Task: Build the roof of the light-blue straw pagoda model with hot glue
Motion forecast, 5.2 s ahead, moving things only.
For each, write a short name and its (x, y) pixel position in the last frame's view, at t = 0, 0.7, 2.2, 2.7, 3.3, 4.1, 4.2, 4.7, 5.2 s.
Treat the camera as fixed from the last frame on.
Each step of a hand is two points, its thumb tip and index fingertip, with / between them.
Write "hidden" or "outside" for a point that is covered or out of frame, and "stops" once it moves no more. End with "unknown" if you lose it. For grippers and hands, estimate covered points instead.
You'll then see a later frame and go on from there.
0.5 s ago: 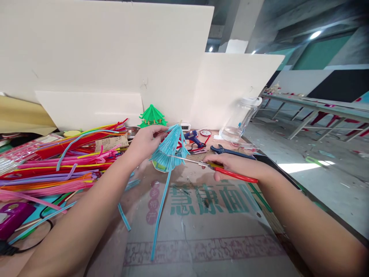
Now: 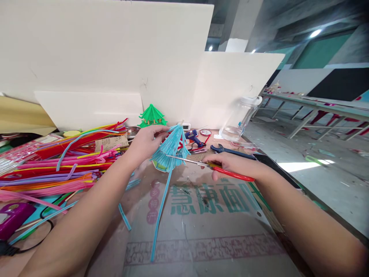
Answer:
red and yellow handled scissors: (211, 166) (208, 167) (202, 169) stops
dark blue hot glue gun: (193, 137) (193, 137) (193, 137) (193, 137) (193, 137) (194, 135) (199, 131) (206, 121) (201, 132)
long light-blue straw strip: (160, 214) (160, 214) (143, 232) (189, 226) (192, 209) stops
left hand: (168, 134)/(173, 132) (165, 134)/(171, 131) (160, 128)/(162, 123) (163, 126)/(164, 123) (166, 131)/(164, 122) (162, 127)/(163, 126) (161, 127)/(163, 126) (161, 128)/(164, 127) (163, 129)/(166, 126)
right hand: (209, 176)/(205, 173) (207, 177)/(202, 176) (174, 198)/(174, 198) (181, 174)/(182, 169) (201, 147)/(200, 142) (195, 140)/(196, 138) (197, 137)/(199, 137) (198, 131)/(198, 132) (190, 141)/(193, 139)

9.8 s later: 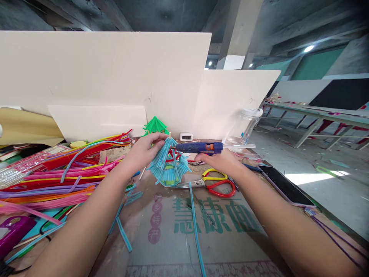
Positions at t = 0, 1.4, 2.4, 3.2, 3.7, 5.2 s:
dark blue hot glue gun: (201, 148) (202, 148) (198, 151) (195, 155) stops
right hand: (193, 156)/(194, 153) (194, 156)/(192, 153) (192, 159)/(191, 154) (191, 164)/(186, 157) (190, 166)/(191, 164) (190, 165)/(190, 158)

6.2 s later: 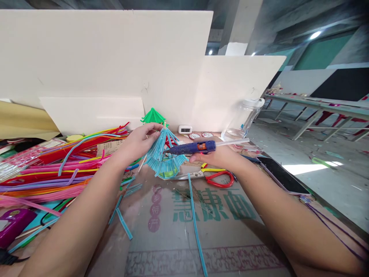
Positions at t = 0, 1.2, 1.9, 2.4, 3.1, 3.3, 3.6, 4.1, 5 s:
right hand: (188, 159)/(188, 149) (187, 158)/(188, 147) (186, 158)/(186, 148) (187, 159)/(189, 150) (186, 160)/(188, 150) (187, 162)/(190, 156) (187, 165)/(194, 158) (185, 164)/(191, 157) (184, 166)/(191, 159)

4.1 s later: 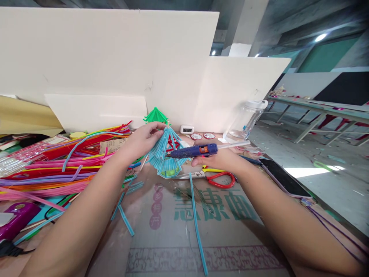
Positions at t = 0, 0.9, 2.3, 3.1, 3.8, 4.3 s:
dark blue hot glue gun: (195, 152) (193, 153) (196, 147) (199, 133) (196, 139) (196, 139)
long light-blue straw strip: (196, 224) (196, 224) (196, 224) (196, 224) (196, 224) (215, 213)
right hand: (188, 163)/(194, 156) (187, 166)/(194, 159) (189, 157)/(192, 149) (196, 138)/(198, 137) (197, 159)/(205, 167) (197, 172)/(199, 177)

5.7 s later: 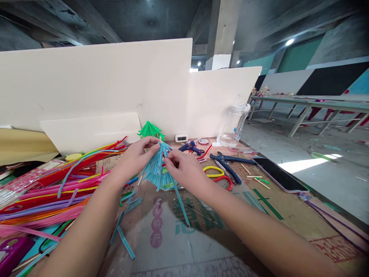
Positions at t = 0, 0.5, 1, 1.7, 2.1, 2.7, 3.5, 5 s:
light-blue straw pagoda model: (161, 165) (162, 165) (161, 166) (160, 164) (160, 164) (161, 165) (164, 168) (175, 163)
long light-blue straw strip: (176, 189) (178, 192) (174, 196) (166, 189) (165, 190) (161, 187) (163, 188) (159, 174)
left hand: (160, 145)/(161, 144) (162, 146)/(162, 144) (160, 145)/(161, 144) (157, 143)/(157, 142) (157, 143)/(158, 142) (158, 144)/(160, 143) (163, 148)/(164, 145) (169, 162)/(169, 140)
right hand: (166, 159)/(169, 166) (166, 158)/(170, 165) (165, 157)/(170, 165) (162, 175)/(161, 184) (159, 175)/(160, 185) (168, 161)/(174, 169) (166, 159)/(168, 164) (179, 151)/(181, 144)

